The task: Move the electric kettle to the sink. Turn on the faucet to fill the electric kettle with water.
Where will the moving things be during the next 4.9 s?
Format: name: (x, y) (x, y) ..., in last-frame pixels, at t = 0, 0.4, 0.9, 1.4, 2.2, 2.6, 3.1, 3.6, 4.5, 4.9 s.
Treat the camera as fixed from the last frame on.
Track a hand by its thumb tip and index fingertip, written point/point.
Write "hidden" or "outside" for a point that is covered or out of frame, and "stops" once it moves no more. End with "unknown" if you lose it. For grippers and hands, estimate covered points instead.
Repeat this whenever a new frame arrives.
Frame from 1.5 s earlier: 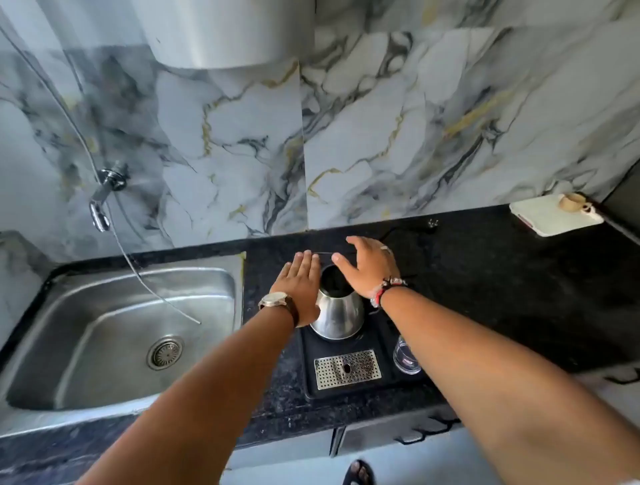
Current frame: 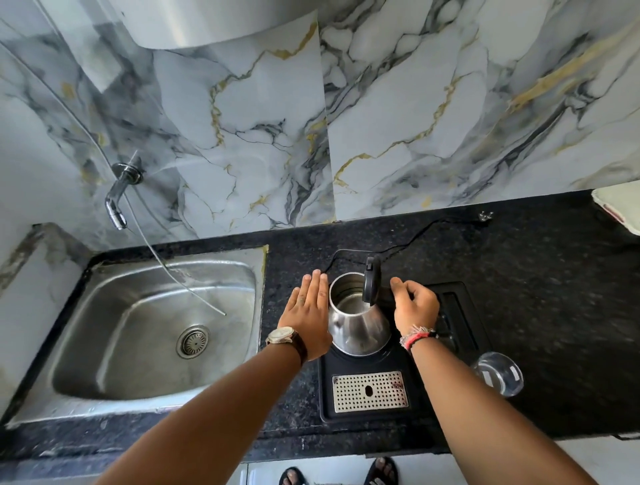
stainless steel electric kettle: (358, 322) (305, 308) (181, 304) (137, 271) (131, 260) (136, 262) (134, 264) stops
chrome faucet: (117, 196) (117, 196) (117, 196) (117, 196) (125, 199) (129, 204) stops
left hand: (326, 325)/(321, 276) (286, 309)/(264, 260) (165, 305)/(151, 261) (112, 250)/(117, 237) (115, 220)/(116, 220) (113, 267)/(112, 230) (118, 264)/(113, 232) (117, 267)/(113, 234) (117, 271)/(115, 237) (108, 252)/(110, 227)
right hand: (395, 278)/(401, 306) (342, 261)/(350, 290) (220, 266)/(220, 290) (170, 237)/(174, 256) (161, 227)/(170, 244) (167, 229)/(174, 247) (168, 232)/(169, 247) stops

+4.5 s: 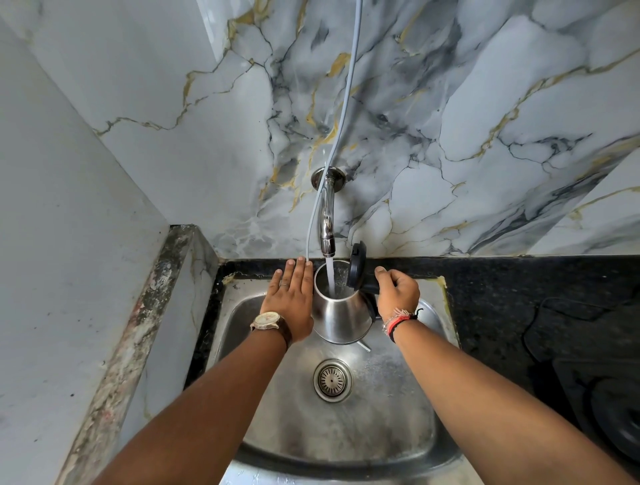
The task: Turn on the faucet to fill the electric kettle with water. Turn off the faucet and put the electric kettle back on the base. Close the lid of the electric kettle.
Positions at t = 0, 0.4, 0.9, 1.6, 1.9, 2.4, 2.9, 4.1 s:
stainless steel electric kettle: (341, 309) (341, 308) (338, 307) (351, 321) (402, 354) outside outside outside
left hand: (306, 306)/(306, 262) (303, 282)/(301, 248) (342, 242)/(322, 242) (321, 326)/(316, 272) (358, 358)/(365, 296) (582, 417)/(601, 356) outside outside
right hand: (378, 269)/(388, 293) (379, 268)/(388, 293) (376, 268)/(385, 293) (392, 280)/(393, 303) (458, 313)/(452, 337) outside outside outside

